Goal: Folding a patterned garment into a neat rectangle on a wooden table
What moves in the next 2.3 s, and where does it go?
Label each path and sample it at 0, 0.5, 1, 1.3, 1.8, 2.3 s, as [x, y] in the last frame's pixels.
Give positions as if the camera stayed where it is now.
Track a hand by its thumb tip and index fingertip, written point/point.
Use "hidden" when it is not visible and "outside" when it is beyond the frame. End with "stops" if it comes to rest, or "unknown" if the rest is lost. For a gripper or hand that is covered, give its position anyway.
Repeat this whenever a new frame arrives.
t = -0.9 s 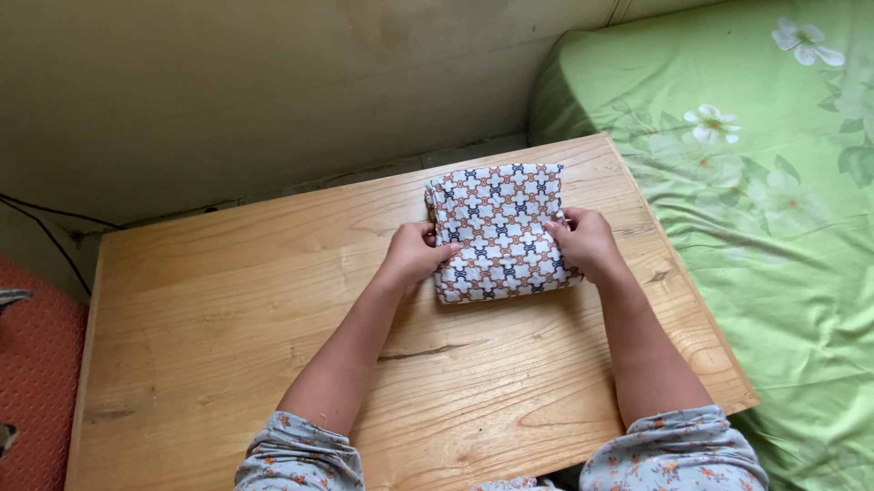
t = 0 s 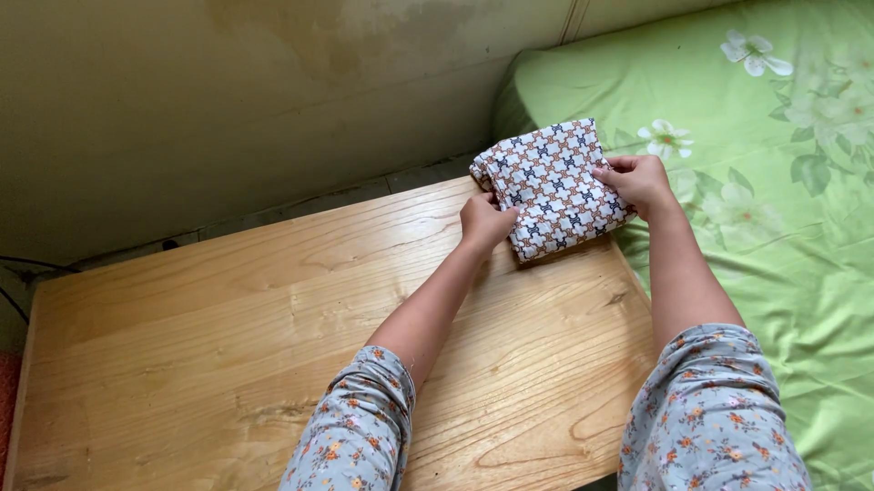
folded white patterned garment: [553, 190] [546, 187] [541, 173] [540, 172] [539, 172] [540, 180]
left hand: [518, 210]/[498, 200] [510, 219]/[487, 194] [464, 275]/[448, 238] [455, 272]/[438, 238] [456, 273]/[442, 240] [492, 257]/[474, 219]
right hand: [593, 172]/[596, 167] [610, 171]/[625, 165] [502, 212]/[508, 180] [504, 213]/[513, 174] [554, 221]/[522, 186] [554, 239]/[520, 196]

